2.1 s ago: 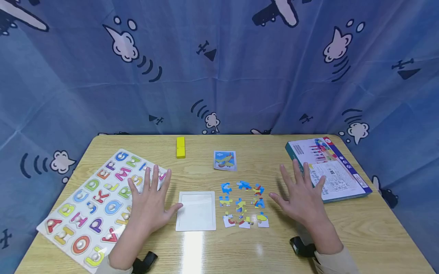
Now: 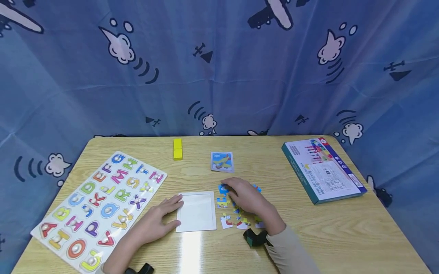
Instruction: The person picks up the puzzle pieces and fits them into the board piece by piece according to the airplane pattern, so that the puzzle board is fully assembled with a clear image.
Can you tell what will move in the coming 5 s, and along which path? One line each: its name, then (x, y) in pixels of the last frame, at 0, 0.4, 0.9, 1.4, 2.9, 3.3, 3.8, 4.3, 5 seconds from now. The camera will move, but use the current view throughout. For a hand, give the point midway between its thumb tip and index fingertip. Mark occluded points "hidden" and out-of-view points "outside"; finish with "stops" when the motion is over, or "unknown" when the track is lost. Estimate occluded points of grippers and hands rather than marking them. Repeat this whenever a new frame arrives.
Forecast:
blue sky corner puzzle piece: (224, 189) (223, 189) (221, 189) (208, 197) (185, 201) stops
right hand: (232, 187) (230, 187) (228, 187) (216, 194) (192, 198) (192, 198) (195, 196) (215, 189) (247, 185)

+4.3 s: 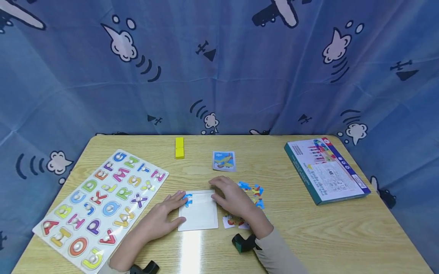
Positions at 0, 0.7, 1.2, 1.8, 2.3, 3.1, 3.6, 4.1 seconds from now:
blue sky edge puzzle piece: (244, 185) (244, 186) (243, 187) (236, 187) (224, 192) (201, 197) (195, 198) (194, 198)
right hand: (217, 189) (249, 184) (249, 187) (242, 187) (230, 192) (208, 195) (204, 197) (203, 197)

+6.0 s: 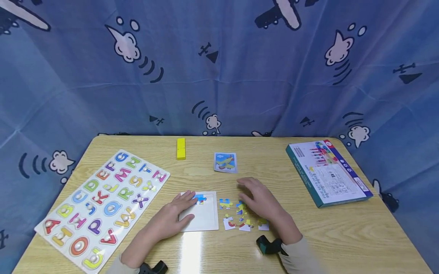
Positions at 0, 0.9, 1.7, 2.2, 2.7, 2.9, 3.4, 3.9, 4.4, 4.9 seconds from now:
red, yellow and blue corner puzzle piece: hidden (259, 192) (259, 192) (260, 191) (259, 190) (259, 190) (255, 192) (238, 195) (220, 199) (208, 200)
right hand: (245, 187) (265, 189) (265, 189) (266, 190) (265, 189) (265, 190) (261, 189) (245, 193) (225, 197) (215, 198)

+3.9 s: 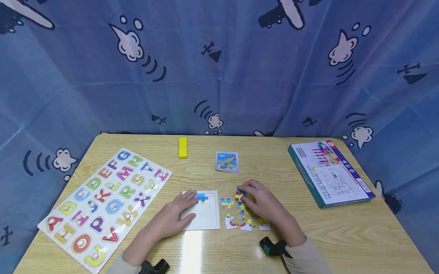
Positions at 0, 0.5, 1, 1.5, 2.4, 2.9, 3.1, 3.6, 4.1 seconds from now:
red, yellow and blue corner puzzle piece: (240, 195) (221, 199) (209, 200) (208, 200) (208, 200) (210, 198) stops
right hand: (247, 192) (227, 196) (216, 197) (216, 197) (215, 198) (218, 195) (224, 193) (234, 203) (234, 203)

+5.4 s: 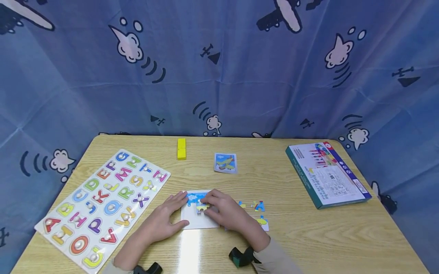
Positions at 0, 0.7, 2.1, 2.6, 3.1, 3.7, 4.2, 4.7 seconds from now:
blue and yellow edge puzzle piece: (202, 208) (189, 210) stops
right hand: (209, 206) (197, 207) (199, 204) (216, 199) (245, 202) (250, 207) (250, 207) (248, 201)

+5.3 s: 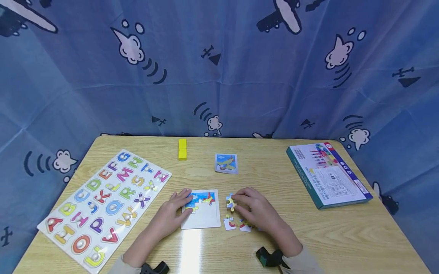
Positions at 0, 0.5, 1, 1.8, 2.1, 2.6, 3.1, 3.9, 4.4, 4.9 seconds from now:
yellow airplane body puzzle piece: (231, 203) (215, 206) (199, 209) (199, 209) (199, 209) (199, 209) (199, 208) stops
right hand: (240, 202) (224, 203) (210, 206) (208, 207) (208, 207) (208, 208) (208, 206) (251, 196) (265, 203) (267, 205)

